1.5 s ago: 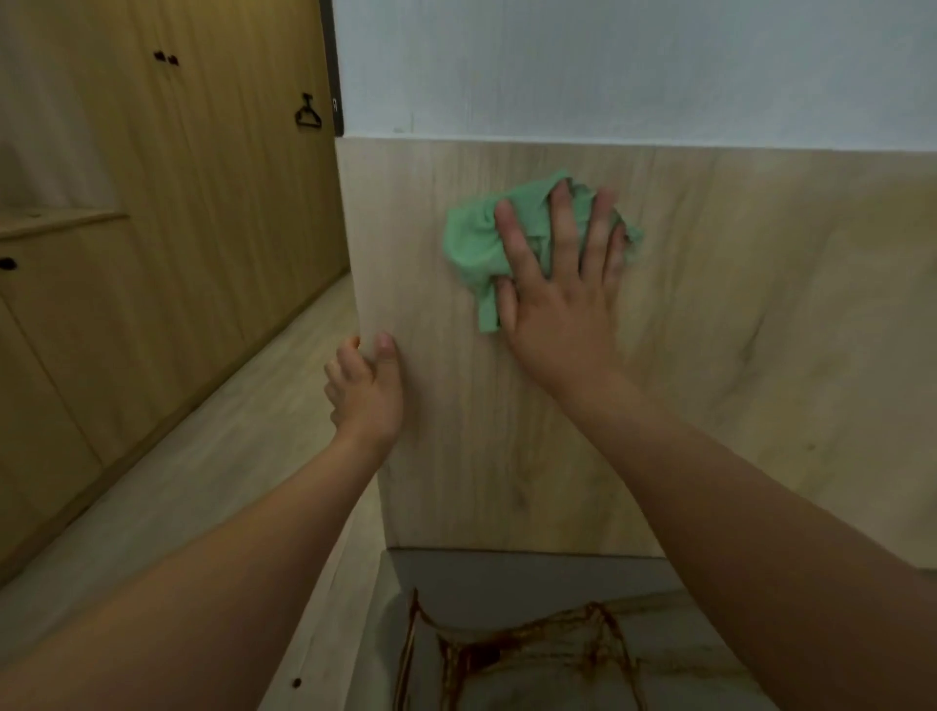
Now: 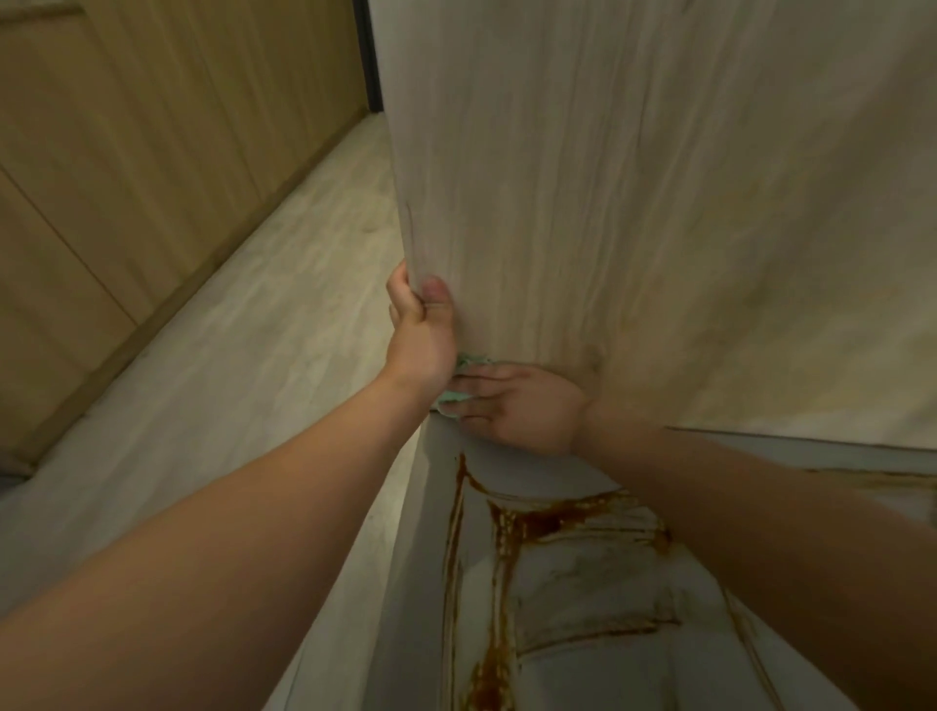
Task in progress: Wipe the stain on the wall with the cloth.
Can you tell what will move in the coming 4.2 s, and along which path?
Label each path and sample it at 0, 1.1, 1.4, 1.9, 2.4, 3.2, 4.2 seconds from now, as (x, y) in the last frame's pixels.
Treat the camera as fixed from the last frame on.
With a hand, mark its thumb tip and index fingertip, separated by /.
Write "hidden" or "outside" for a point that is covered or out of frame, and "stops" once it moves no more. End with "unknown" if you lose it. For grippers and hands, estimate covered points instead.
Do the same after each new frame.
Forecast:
green cloth: (461, 381) (599, 350) (627, 331) outside outside outside outside
left hand: (431, 269)/(415, 258) (489, 269)/(401, 270) (497, 227)/(429, 161) outside outside outside outside
right hand: (485, 418)/(469, 406) (628, 377)/(572, 360) (628, 365)/(594, 325) (888, 65)/outside outside outside outside

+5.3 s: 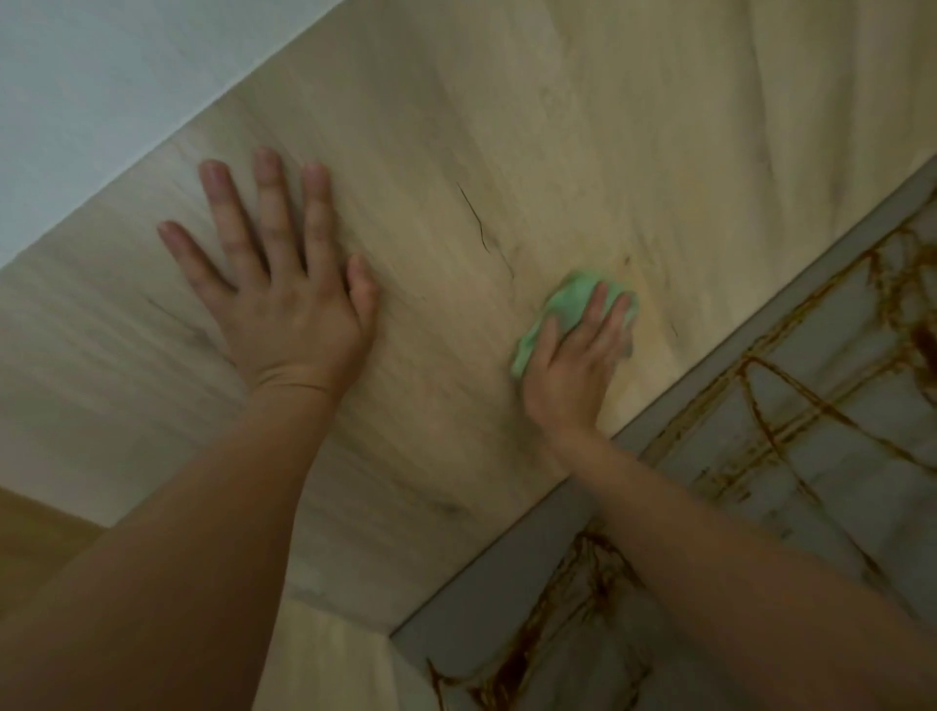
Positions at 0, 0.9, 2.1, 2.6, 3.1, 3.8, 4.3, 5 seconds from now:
green cloth: (575, 312) (527, 455) (544, 382) (592, 374) (650, 346) (671, 123) outside (623, 163)
left hand: (356, 252)/(306, 166) (354, 253)/(304, 163) (353, 256)/(301, 164) (355, 254)/(304, 166) (353, 259)/(303, 168) (349, 254)/(308, 177) (393, 45)/outside (428, 70)/outside
right hand: (556, 313)/(606, 286) (512, 453)/(565, 443) (563, 374)/(580, 377) (607, 369)/(645, 376) (655, 344)/(675, 347) (660, 135)/(704, 125) outside (611, 238)/(627, 179)

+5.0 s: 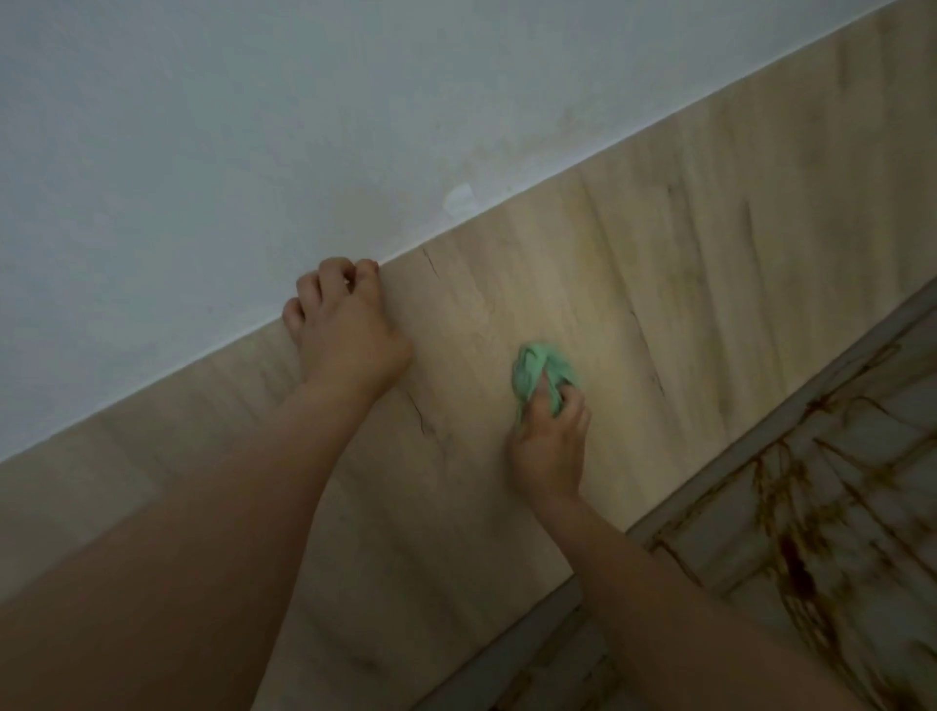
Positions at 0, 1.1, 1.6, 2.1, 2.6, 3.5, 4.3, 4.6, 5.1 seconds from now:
green cloth: (539, 375) (630, 414) (490, 425) (519, 506) (509, 546) (493, 587) (560, 632) (541, 667) (468, 649)
left hand: (386, 329)/(369, 273) (406, 334)/(362, 262) (366, 378)/(387, 341) (470, 475)/(460, 460) (524, 561)/(448, 455) (376, 571)/(416, 544) (446, 506)/(504, 527) (567, 560)/(581, 561) (425, 526)/(455, 556)
right hand: (528, 428)/(542, 386) (597, 411)/(639, 423) (495, 396)/(472, 391) (510, 444)/(470, 464) (473, 465)/(471, 491) (471, 481)/(519, 507) (491, 488)/(479, 502) (529, 508)/(566, 515) (486, 564)/(524, 497)

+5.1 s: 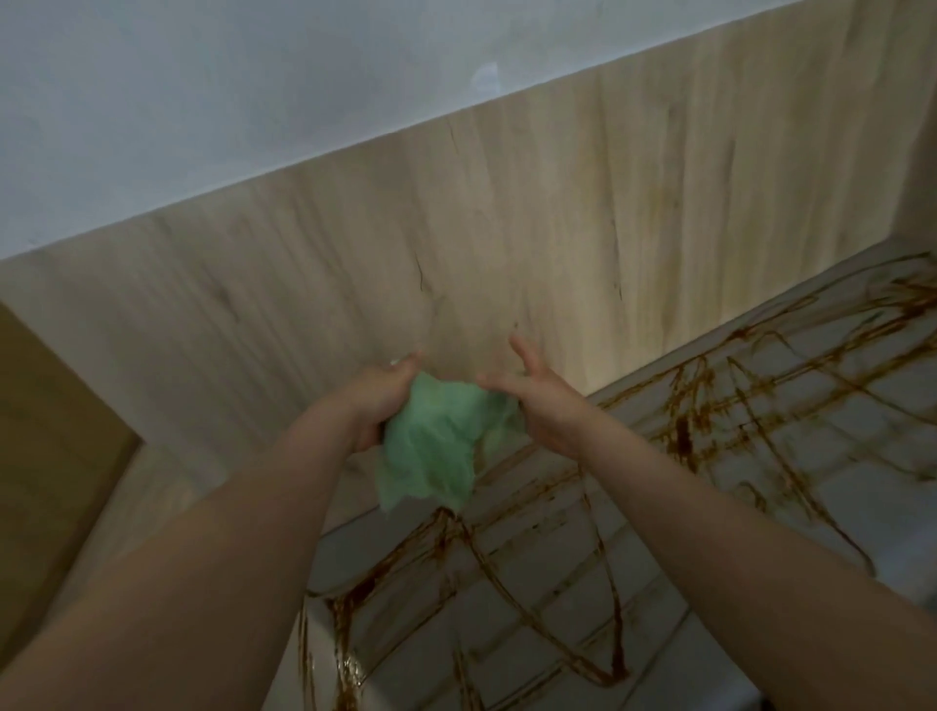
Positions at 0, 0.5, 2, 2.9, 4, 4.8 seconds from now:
green cloth: (444, 435) (468, 417) (551, 203) (576, 141) (589, 233) (594, 361)
left hand: (424, 348)/(442, 377) (425, 399)/(426, 393) (497, 145)/(508, 116) (478, 138)/(487, 118) (528, 187)/(531, 116) (533, 187)/(535, 115)
right hand: (469, 374)/(498, 349) (497, 370)/(504, 373) (552, 200)/(555, 164) (549, 115)/(586, 79) (575, 206)/(604, 180) (606, 344)/(626, 357)

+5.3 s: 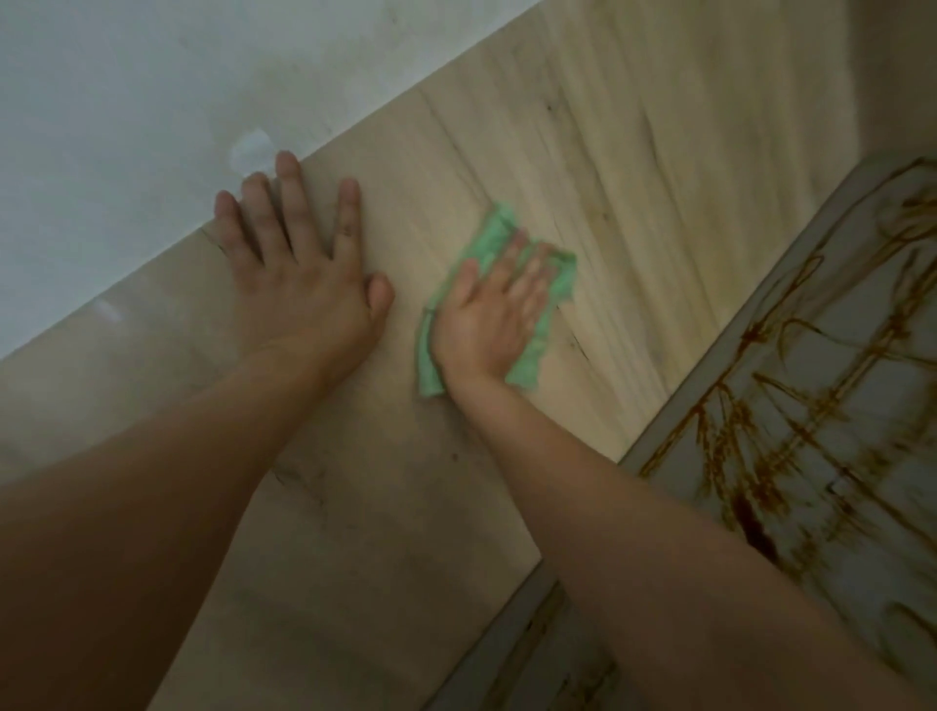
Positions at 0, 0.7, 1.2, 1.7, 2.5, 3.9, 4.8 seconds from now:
green cloth: (495, 301) (479, 221) (464, 189) (534, 77) (553, 92) (693, 308) (615, 44)
left hand: (380, 270)/(338, 181) (345, 227)/(299, 147) (301, 207)/(292, 132) (270, 159)/(288, 154) outside/(498, 2) (548, 21)/outside (548, 13)/outside
right hand: (478, 263)/(529, 242) (459, 183)/(516, 176) (473, 130)/(516, 161) outside/(539, 53) (534, 71)/(575, 86) (695, 291)/(713, 303) (591, 47)/(622, 19)

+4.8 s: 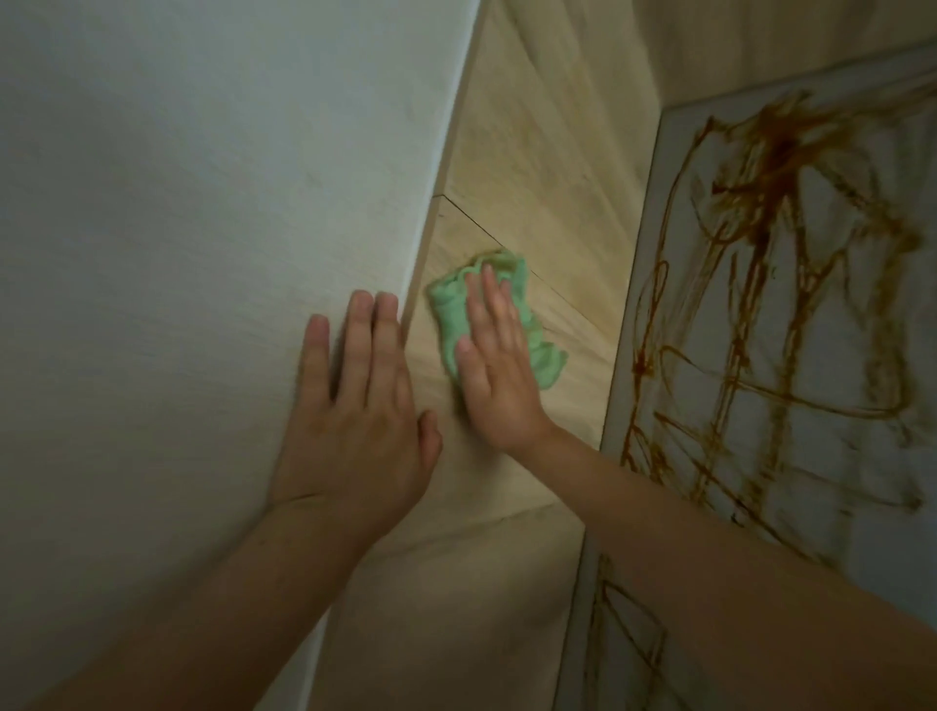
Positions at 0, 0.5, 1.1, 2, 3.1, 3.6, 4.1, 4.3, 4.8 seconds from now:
green cloth: (490, 320) (504, 232) (491, 312) (418, 518) (598, 313) (604, 368) (621, 294) (619, 277) (524, 130)
left hand: (435, 396)/(384, 299) (429, 396)/(382, 302) (433, 401)/(386, 308) (309, 406)/(323, 323) (496, 251)/(485, 148) (491, 249)/(485, 144) (500, 256)/(481, 146) (497, 263)/(478, 152) (483, 254)/(457, 202)
right hand: (467, 331)/(480, 275) (467, 223)/(489, 170) (456, 321)/(466, 265) (378, 557)/(375, 489) (602, 282)/(612, 272) (612, 334)/(614, 349) (629, 258)/(628, 272) (624, 235)/(625, 256) (499, 133)/(514, 77)

